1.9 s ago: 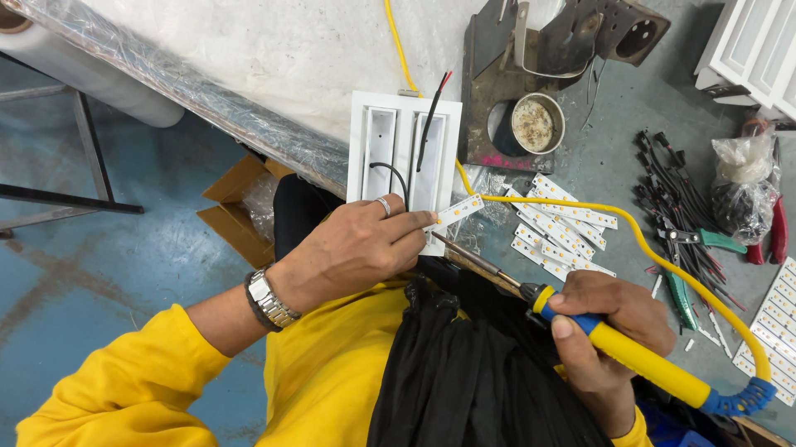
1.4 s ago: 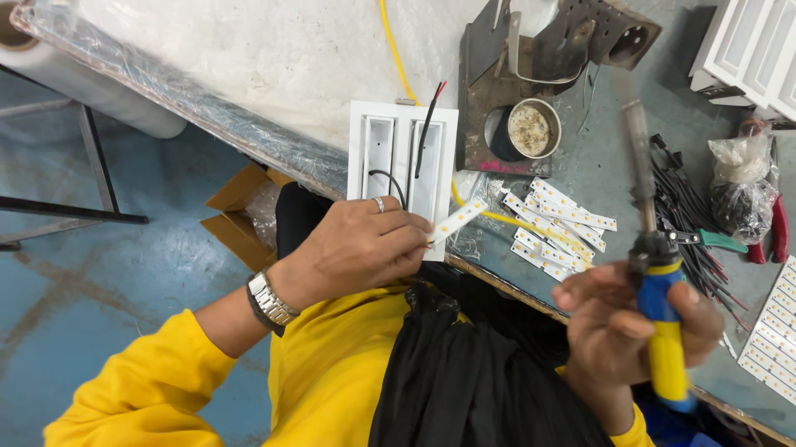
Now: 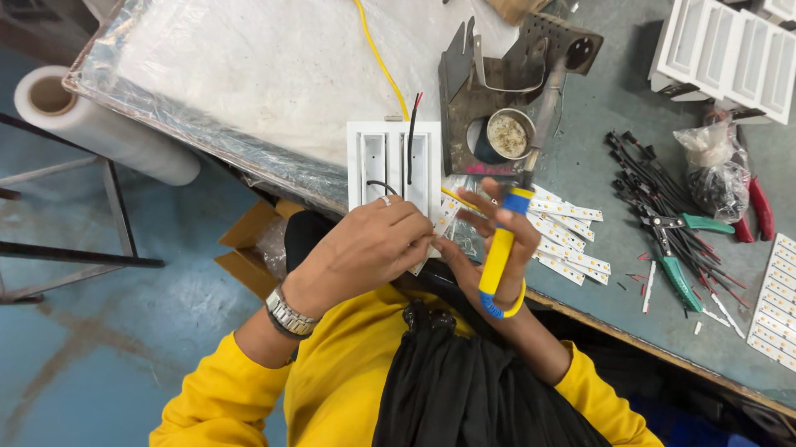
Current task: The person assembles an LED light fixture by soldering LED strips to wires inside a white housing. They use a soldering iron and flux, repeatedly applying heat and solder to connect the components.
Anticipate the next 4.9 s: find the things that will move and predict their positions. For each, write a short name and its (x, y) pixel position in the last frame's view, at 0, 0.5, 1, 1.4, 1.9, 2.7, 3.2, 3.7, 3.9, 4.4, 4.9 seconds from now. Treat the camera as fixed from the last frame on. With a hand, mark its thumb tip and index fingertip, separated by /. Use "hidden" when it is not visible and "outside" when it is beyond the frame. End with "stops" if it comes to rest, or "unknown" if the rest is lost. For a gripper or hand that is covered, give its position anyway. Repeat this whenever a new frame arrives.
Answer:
yellow and blue soldering iron: (515, 209) (495, 212) (503, 228) (495, 232) (488, 234) (487, 236) (484, 235) stops
white LED strip: (445, 214) (451, 233) (447, 239) (438, 243) (436, 245) stops
left hand: (428, 247)/(419, 239) (414, 239)/(422, 234) (418, 247)/(424, 238) (406, 247)/(413, 233) (413, 251)/(412, 245) (413, 249)/(410, 242) (412, 248)/(407, 244) (409, 249)/(400, 250) stops
right hand: (437, 242)/(497, 215) (451, 245)/(477, 230) (454, 254)/(487, 242) (449, 257)/(479, 247) (446, 259)/(472, 249) (445, 261)/(470, 251) stops

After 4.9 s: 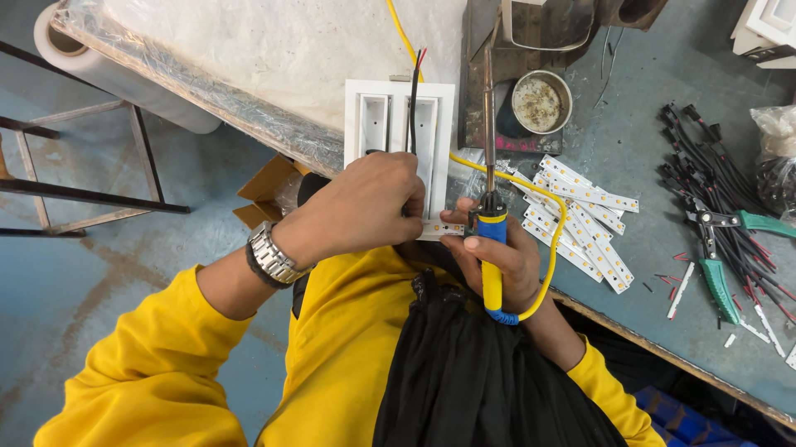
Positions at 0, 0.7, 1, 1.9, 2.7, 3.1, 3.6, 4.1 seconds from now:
yellow and blue soldering iron: (491, 217) (651, 303) (614, 300) (572, 323) (568, 327) (561, 329) (641, 312) (770, 132)
right hand: (445, 240)/(473, 237) (684, 323)/(668, 299) (608, 293)/(601, 278) (538, 306)/(539, 289) (532, 309)/(532, 293) (529, 312)/(527, 294) (617, 315)/(616, 289) (761, 115)/(762, 108)

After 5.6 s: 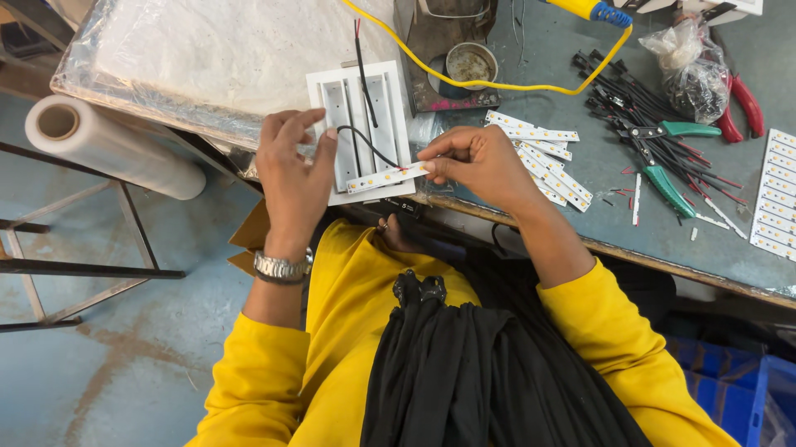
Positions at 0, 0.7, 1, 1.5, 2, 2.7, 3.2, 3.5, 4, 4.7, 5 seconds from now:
white light fixture housing: (361, 132) (364, 133) (357, 147) (364, 141) (358, 136) stops
white LED strip: (388, 178) (380, 190) (365, 196) (329, 158) (362, 121) (423, 53) stops
round metal flux tin: (470, 66) (470, 66) (470, 66) (470, 66) (470, 66) (470, 66) (474, 90) (496, 79) (481, 136) (478, 142) (480, 149)
black wire with red tip: (363, 77) (363, 77) (363, 77) (363, 77) (394, 129) (405, 110) (412, 116) (418, 112) (425, 132) (425, 141) (426, 144)
left hand: (333, 132)/(324, 111) (337, 103)/(317, 75) (343, 112)/(332, 73) (376, 96)/(384, 63) (401, 133)/(408, 122) (409, 120)/(410, 119) (427, 126)/(429, 119) (434, 123)/(436, 112) (440, 137)/(429, 142) (440, 149)/(428, 151) (439, 154)/(425, 156)
right hand: (428, 166)/(421, 157) (421, 182)/(413, 163) (409, 202)/(399, 184) (385, 200)/(382, 189) (373, 203)/(367, 193) (493, 103)/(494, 87) (492, 77)/(495, 74) (522, 72)/(527, 64) (512, 128)/(526, 132) (459, 180)/(510, 126) (472, 195)/(536, 112)

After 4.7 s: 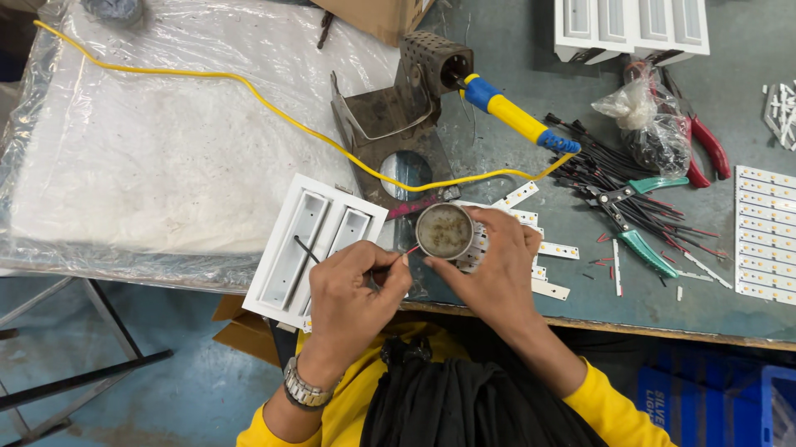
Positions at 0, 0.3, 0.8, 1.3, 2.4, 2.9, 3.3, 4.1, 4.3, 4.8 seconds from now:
round metal flux tin: (444, 231) (445, 257) (444, 267) (443, 267) (454, 259) (452, 265) (448, 270) (447, 274) (447, 274) (463, 258)
right hand: (431, 266)/(474, 211) (446, 297)/(498, 211) (444, 309)/(486, 227) (444, 309)/(487, 226) (451, 301)/(496, 227) (454, 303)/(493, 238) (450, 304)/(485, 248) (451, 309)/(479, 251) (451, 308)/(479, 249) (462, 300)/(510, 220)

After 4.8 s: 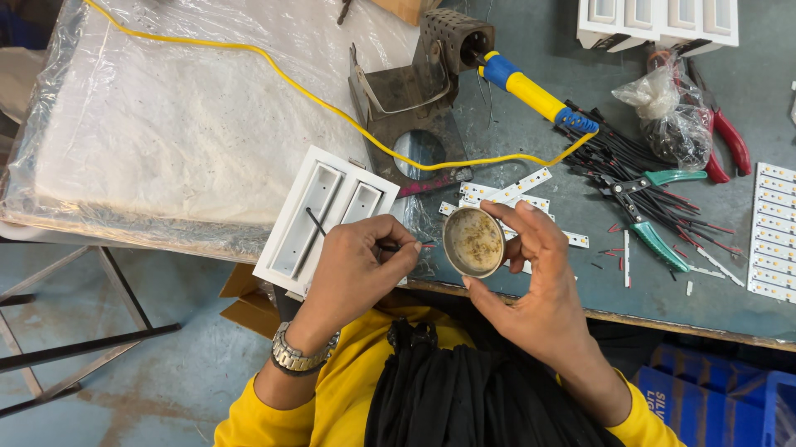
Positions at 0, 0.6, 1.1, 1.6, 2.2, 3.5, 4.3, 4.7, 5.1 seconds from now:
white light fixture housing: (325, 222) (325, 222) (325, 222) (325, 222) (325, 222) (325, 222) (343, 218) (329, 228) (325, 197)
round metal flux tin: (474, 241) (472, 241) (480, 235) (632, 179) (545, 120) stops
white LED strip: (516, 189) (516, 189) (516, 189) (516, 189) (516, 189) (492, 202) (372, 195) (361, 209) (381, 246)
black wire with red tip: (396, 247) (399, 251) (390, 251) (380, 252) (377, 254) (355, 234) (329, 210) (312, 247) (306, 188)
left hand: (415, 248)/(407, 251) (417, 252)/(413, 250) (418, 255)/(412, 252) (410, 264)/(409, 247) (415, 273)/(409, 267) (373, 230)/(362, 223) (308, 195)/(316, 192) (273, 243)/(277, 246) (269, 147)/(273, 151)
right hand: (469, 283)/(523, 204) (465, 282)/(528, 199) (479, 274)/(535, 193) (608, 212)/(669, 153) (593, 167)/(611, 151) (504, 202)/(493, 192) (400, 166)/(400, 136) (394, 183)/(389, 158) (415, 220)/(419, 183)

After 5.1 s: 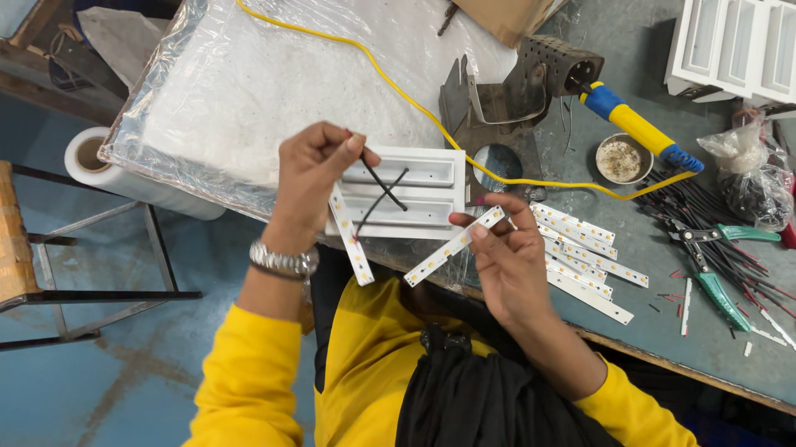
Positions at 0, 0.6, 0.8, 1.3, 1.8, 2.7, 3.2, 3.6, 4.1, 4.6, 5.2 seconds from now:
white light fixture housing: (398, 192) (403, 218) (404, 210) (391, 213) (391, 213) (391, 213) (391, 213) (391, 213) (404, 211) stops
white LED strip: (454, 246) (452, 262) (443, 228) (441, 225) (438, 231) (433, 232) (435, 226) (436, 234) (445, 242) (533, 254) (528, 254)
black wire with red tip: (381, 181) (385, 195) (393, 195) (404, 205) (399, 226) (387, 240) (393, 244) (398, 247) (401, 207) (411, 204) (419, 209)
left hand: (358, 137)/(358, 141) (388, 157)/(384, 153) (406, 179)/(407, 171) (429, 231)/(432, 218) (428, 268)/(427, 259) (406, 280)/(401, 284) (404, 253)/(408, 233) (452, 279)/(446, 270) (416, 201)/(412, 201) (425, 198)/(422, 195) (448, 194)/(443, 183)
right hand: (478, 231)/(488, 196) (478, 255)/(489, 222) (466, 220)/(477, 190) (454, 224)/(464, 195) (450, 228)/(457, 208) (449, 225)/(456, 207) (449, 221)/(454, 203) (456, 223)/(461, 203) (484, 236)/(482, 219) (560, 246)/(563, 232) (376, 278)/(357, 262)

